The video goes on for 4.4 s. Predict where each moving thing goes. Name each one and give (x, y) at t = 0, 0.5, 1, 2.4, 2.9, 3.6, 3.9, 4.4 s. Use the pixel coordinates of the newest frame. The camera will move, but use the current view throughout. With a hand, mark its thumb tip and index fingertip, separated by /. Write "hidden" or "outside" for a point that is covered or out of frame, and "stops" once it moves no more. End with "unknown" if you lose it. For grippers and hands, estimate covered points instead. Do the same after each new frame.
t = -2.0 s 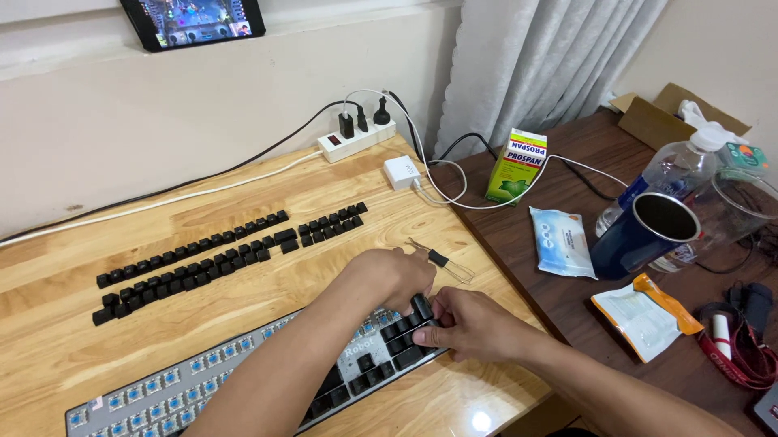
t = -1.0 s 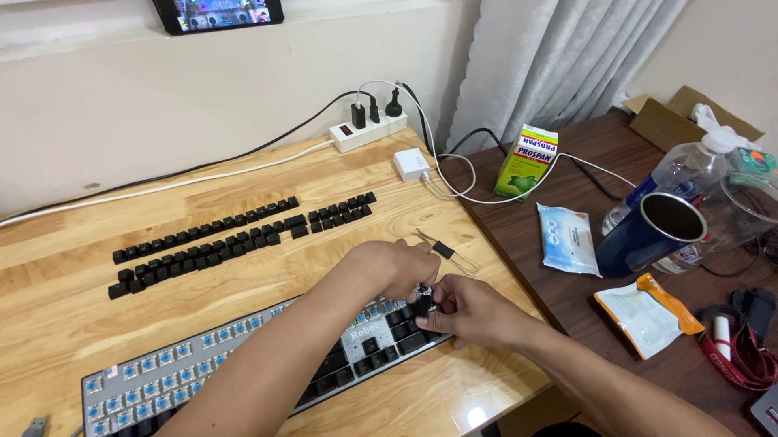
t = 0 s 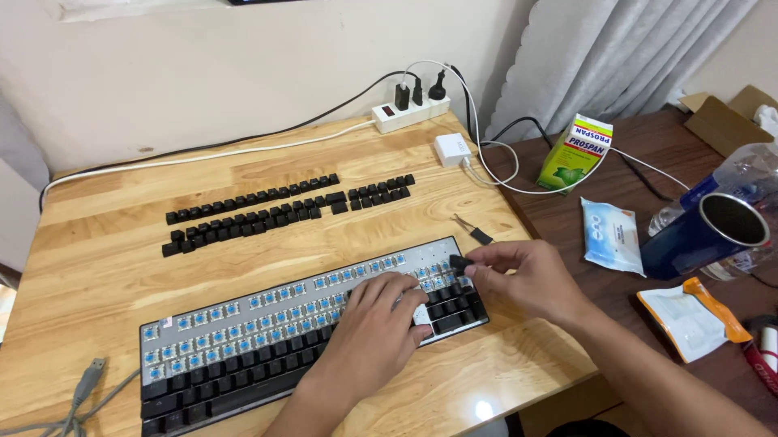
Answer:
wire keycap puller with black handle: (481, 237) hidden hidden (478, 234) (487, 239) (473, 249) (475, 253) (468, 279)
long black keycap: (459, 262) (429, 196) (413, 191) stops
right hand: (469, 272)/(466, 262) (429, 205)/(442, 204) (409, 201)/(426, 198) (478, 242)/(495, 231) (492, 246)/(488, 239) (472, 264)/(479, 255) (470, 269)/(467, 255) (459, 289)/(456, 275)

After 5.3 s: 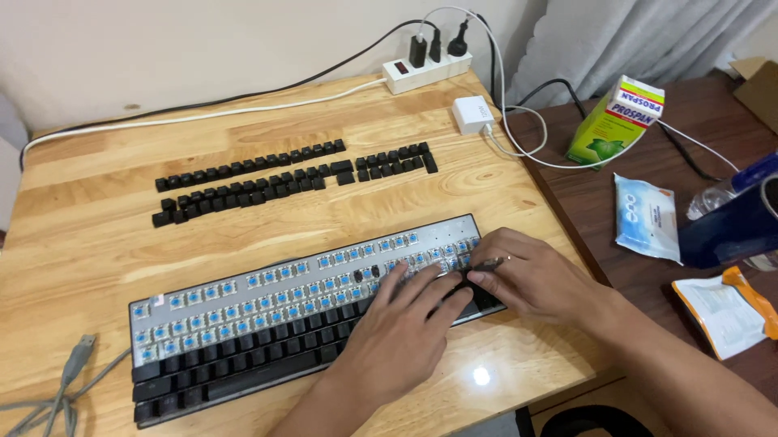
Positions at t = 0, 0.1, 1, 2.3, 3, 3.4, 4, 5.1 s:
wire keycap puller with black handle: (486, 265) (484, 266) (489, 260) (473, 274) (486, 244) (521, 236) (521, 201) (511, 204)
small black keycap: hidden hidden hidden (440, 293) (445, 288) (439, 278) (423, 248) hidden
left hand: (442, 324)/(468, 291) (442, 323)/(468, 288) (445, 330)/(481, 299) (445, 305)/(437, 267) (445, 302)/(434, 263) (443, 291)/(444, 265) (427, 262)/(433, 239) (409, 168)/(412, 185)
right hand: (473, 279)/(475, 269) (474, 278)/(471, 268) (476, 273)/(476, 265) (452, 294)/(448, 293) (462, 270)/(457, 254) (483, 239)/(492, 229) (493, 203)/(500, 197) (485, 210)/(487, 204)

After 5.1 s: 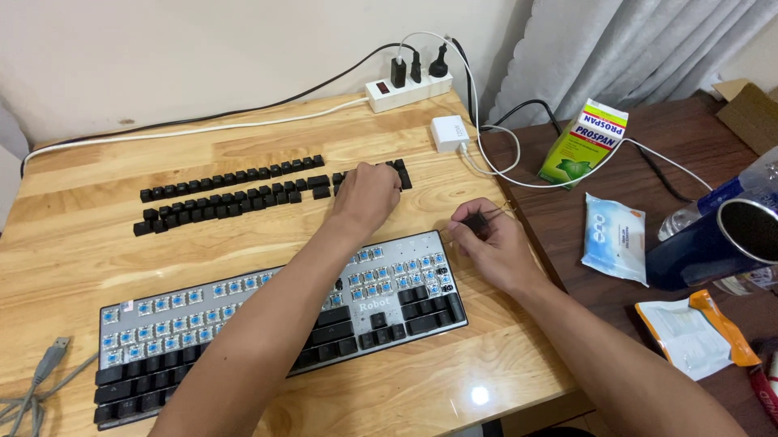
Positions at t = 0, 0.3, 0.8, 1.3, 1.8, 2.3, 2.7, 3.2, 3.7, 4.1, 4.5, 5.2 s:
wire keycap puller with black handle: (477, 222) (475, 222) (479, 215) (477, 216) (465, 245) (457, 256) (441, 282) (433, 286) (441, 284) (433, 281) (434, 283) (432, 292)
left hand: (385, 184)/(388, 201) (386, 188)/(383, 204) (417, 321)/(417, 265) (422, 346)/(427, 287) (408, 349)/(401, 269) (397, 351)/(390, 269) (395, 351)/(390, 269) (396, 350)/(390, 269) (401, 349)/(389, 268) (411, 313)/(405, 285) stops
right hand: (451, 227)/(454, 221) (452, 228)/(454, 221) (463, 215)/(465, 206) (464, 222)/(467, 213) (453, 256)/(448, 249) (443, 267)/(436, 260) (427, 290)/(425, 287) (419, 290)/(417, 284) (419, 308)/(418, 276) (421, 294)/(428, 286) (420, 293)/(424, 286) (423, 294)/(420, 285)

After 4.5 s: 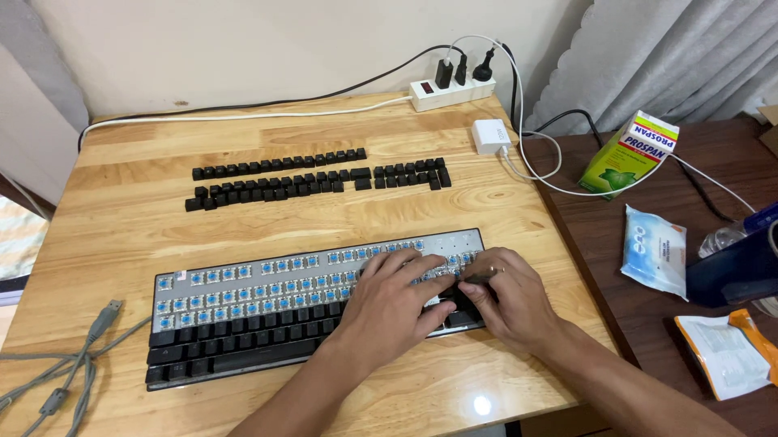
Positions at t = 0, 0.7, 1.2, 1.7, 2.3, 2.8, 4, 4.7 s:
wire keycap puller with black handle: (479, 277) (477, 285) (476, 284) (479, 280) (479, 290) (488, 276) (518, 219) (509, 215)
small black keycap: hidden hidden hidden (447, 288) (443, 291) (451, 290) (398, 250) hidden
left hand: (452, 306)/(451, 280) (451, 306)/(449, 277) (450, 306)/(449, 278) (449, 304)/(450, 264) (447, 300)/(449, 275) (449, 305)/(454, 277) (426, 256)/(428, 251) (411, 185)/(412, 201)
right hand: (465, 285)/(468, 280) (468, 287)/(465, 278) (467, 287)/(465, 283) (462, 278)/(460, 277) (461, 293)/(459, 288) (470, 282)/(461, 280) (492, 227)/(501, 216) (486, 224)/(493, 213)

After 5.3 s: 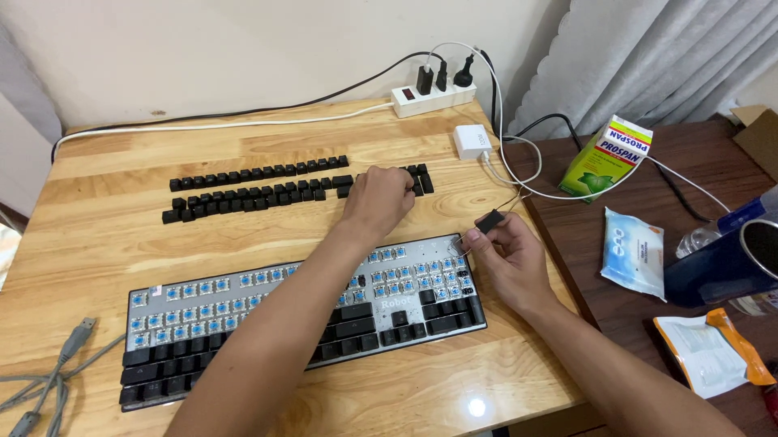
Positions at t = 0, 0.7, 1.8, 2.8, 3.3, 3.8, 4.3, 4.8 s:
wire keycap puller with black handle: (489, 221) (492, 225) (455, 279) (442, 294) (443, 292) (461, 291) (449, 297) (449, 298)
left hand: (403, 190)/(400, 201) (435, 327)/(433, 293) (424, 334)/(420, 294) (420, 303)/(421, 291) (419, 298)/(423, 293) (422, 293)/(431, 281) (419, 309)/(428, 285) (417, 305)/(420, 276)
right hand: (468, 232)/(474, 220) (472, 238)/(479, 229) (440, 289)/(471, 304) (430, 296)/(431, 293) (433, 295)/(435, 296) (444, 288)/(439, 285) (431, 295)/(427, 291) (427, 295)/(423, 289)

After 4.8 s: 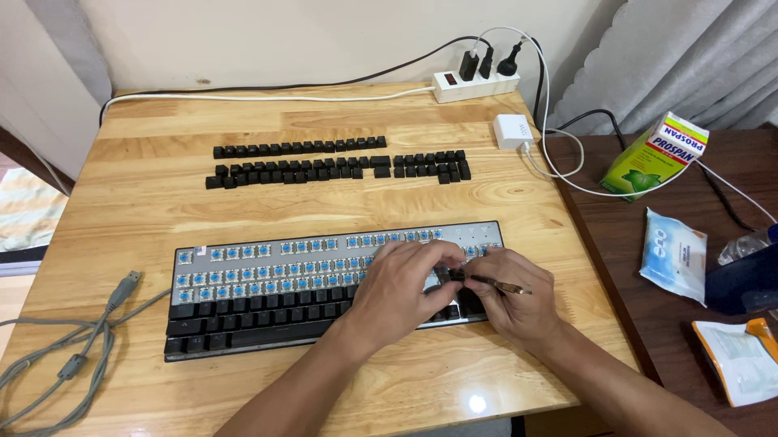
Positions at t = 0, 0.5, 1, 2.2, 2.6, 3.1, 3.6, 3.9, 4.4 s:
wire keycap puller with black handle: (490, 282) (494, 275) (491, 278) (549, 216) (544, 206) (535, 205) (534, 205) (538, 207) (542, 209)
small black keycap: (456, 274) (456, 276) (454, 277) (441, 246) (423, 204) (428, 193) (432, 184) stops
left hand: (454, 287)/(461, 258) (448, 289)/(459, 259) (447, 290)/(464, 254) (435, 264)/(444, 211) (422, 215)/(428, 201) (426, 187)/(435, 185) (430, 182)/(436, 176) (428, 178)/(428, 172) (390, 266)/(393, 233)
right hand: (467, 277)/(463, 271) (472, 272)/(467, 268) (468, 276)/(465, 268) (527, 218)/(517, 231) (518, 209)/(511, 216) (511, 210)/(504, 215) (513, 211)/(506, 217) (515, 212)/(507, 214) (536, 213)/(522, 212)

